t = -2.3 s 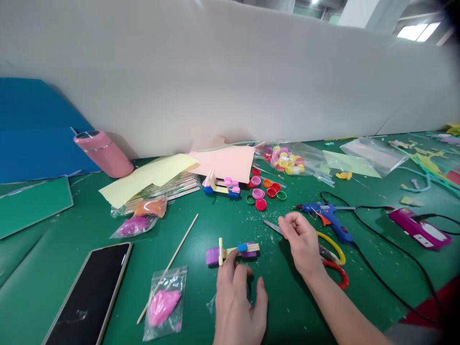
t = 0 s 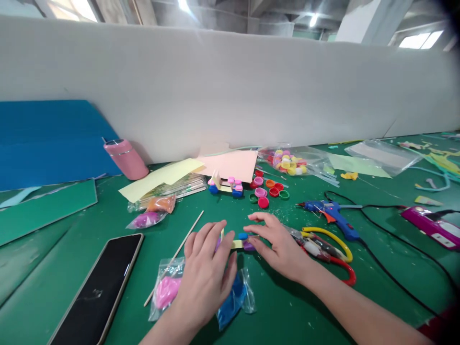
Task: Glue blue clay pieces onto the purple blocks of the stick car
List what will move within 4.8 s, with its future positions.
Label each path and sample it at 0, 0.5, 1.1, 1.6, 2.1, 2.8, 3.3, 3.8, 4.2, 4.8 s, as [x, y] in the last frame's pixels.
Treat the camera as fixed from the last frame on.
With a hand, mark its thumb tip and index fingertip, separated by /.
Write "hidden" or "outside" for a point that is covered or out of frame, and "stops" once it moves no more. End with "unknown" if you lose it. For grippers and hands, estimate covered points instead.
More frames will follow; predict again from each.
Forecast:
left hand: [230, 251]/[236, 235] [236, 249]/[242, 233] [216, 246]/[221, 234] [246, 265]/[245, 253] [252, 270]/[243, 249] [246, 270]/[245, 260] [248, 262]/[245, 249] [247, 261]/[245, 247] [240, 261]/[239, 258] [252, 281]/[253, 283]
right hand: [253, 240]/[243, 231] [259, 234]/[265, 243] [248, 245]/[241, 222] [246, 243]/[239, 225] [248, 239]/[243, 235] [277, 217]/[280, 223] [246, 228]/[238, 229] [264, 208]/[258, 214] [290, 203]/[299, 186] [238, 243]/[234, 233]

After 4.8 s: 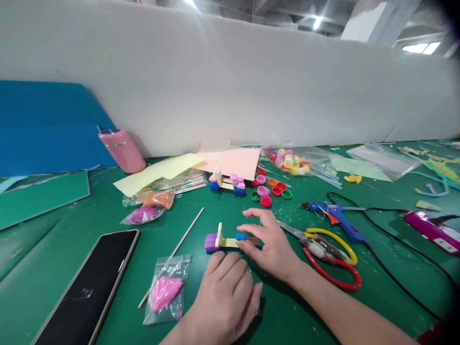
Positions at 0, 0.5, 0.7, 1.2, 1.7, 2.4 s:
left hand: [256, 283]/[257, 285] [254, 280]/[255, 284] [255, 281]/[256, 283] [216, 264]/[222, 270] [202, 254]/[205, 249] [196, 256]/[199, 244]
right hand: [241, 242]/[237, 231] [242, 241]/[237, 234] [241, 243]/[236, 231] [250, 260]/[244, 236] [252, 254]/[245, 229] [247, 278]/[238, 275]

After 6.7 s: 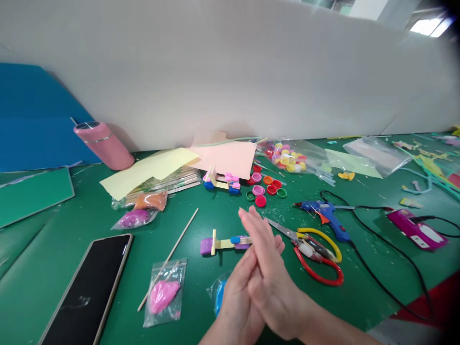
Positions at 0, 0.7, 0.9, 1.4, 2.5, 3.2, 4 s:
small blue clay piece: hidden [253, 289] [271, 267] [274, 270] [271, 265] [271, 267] [264, 264]
right hand: [245, 296]/[241, 226] [254, 298]/[249, 277] [270, 274]/[266, 263] [274, 278]/[266, 261] [271, 281]/[264, 256] [272, 274]/[262, 263] [267, 272]/[259, 261]

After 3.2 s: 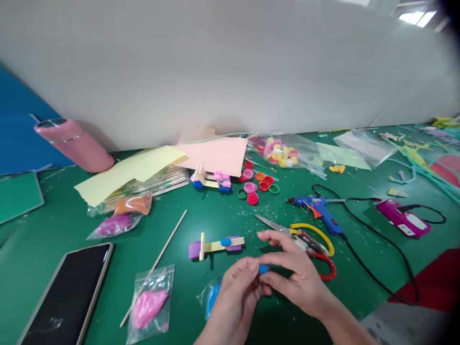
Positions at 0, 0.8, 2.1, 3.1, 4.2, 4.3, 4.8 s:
right hand: [264, 276]/[253, 265] [258, 274]/[250, 263] [258, 272]/[251, 260] [262, 276]/[254, 260] [267, 272]/[259, 255] [266, 275]/[258, 249] [263, 268]/[253, 257]

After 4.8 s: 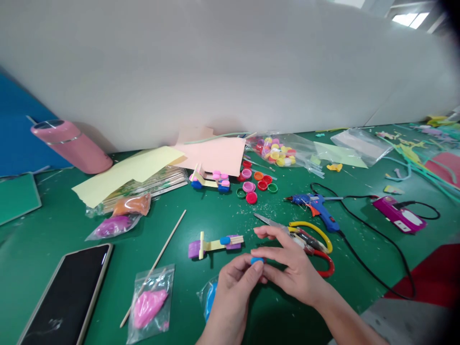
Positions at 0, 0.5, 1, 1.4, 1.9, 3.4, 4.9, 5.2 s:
small blue clay piece: [257, 261] [250, 264] [259, 263] [257, 263] [256, 259] [264, 269] [258, 258] [259, 260]
left hand: [262, 262]/[265, 266] [262, 262]/[261, 271] [257, 259]/[263, 275] [255, 258]/[262, 273] [251, 254]/[260, 269] [265, 268]/[266, 281] [254, 256]/[263, 275] [255, 258]/[265, 283]
right hand: [262, 266]/[252, 255] [257, 272]/[248, 259] [258, 269]/[250, 256] [258, 268]/[249, 257] [257, 266]/[250, 254] [264, 284]/[252, 264] [263, 265]/[251, 251] [260, 269]/[250, 253]

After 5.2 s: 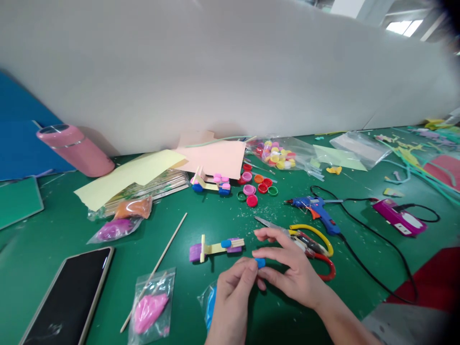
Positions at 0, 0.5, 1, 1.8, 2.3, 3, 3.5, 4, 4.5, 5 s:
left hand: [257, 261]/[266, 287] [255, 261]/[265, 287] [256, 261]/[263, 279] [254, 259]/[262, 280] [255, 257]/[263, 267] [263, 264]/[266, 269] [265, 265]/[263, 271] [265, 267]/[264, 270] [258, 262]/[265, 287] [254, 257]/[264, 262]

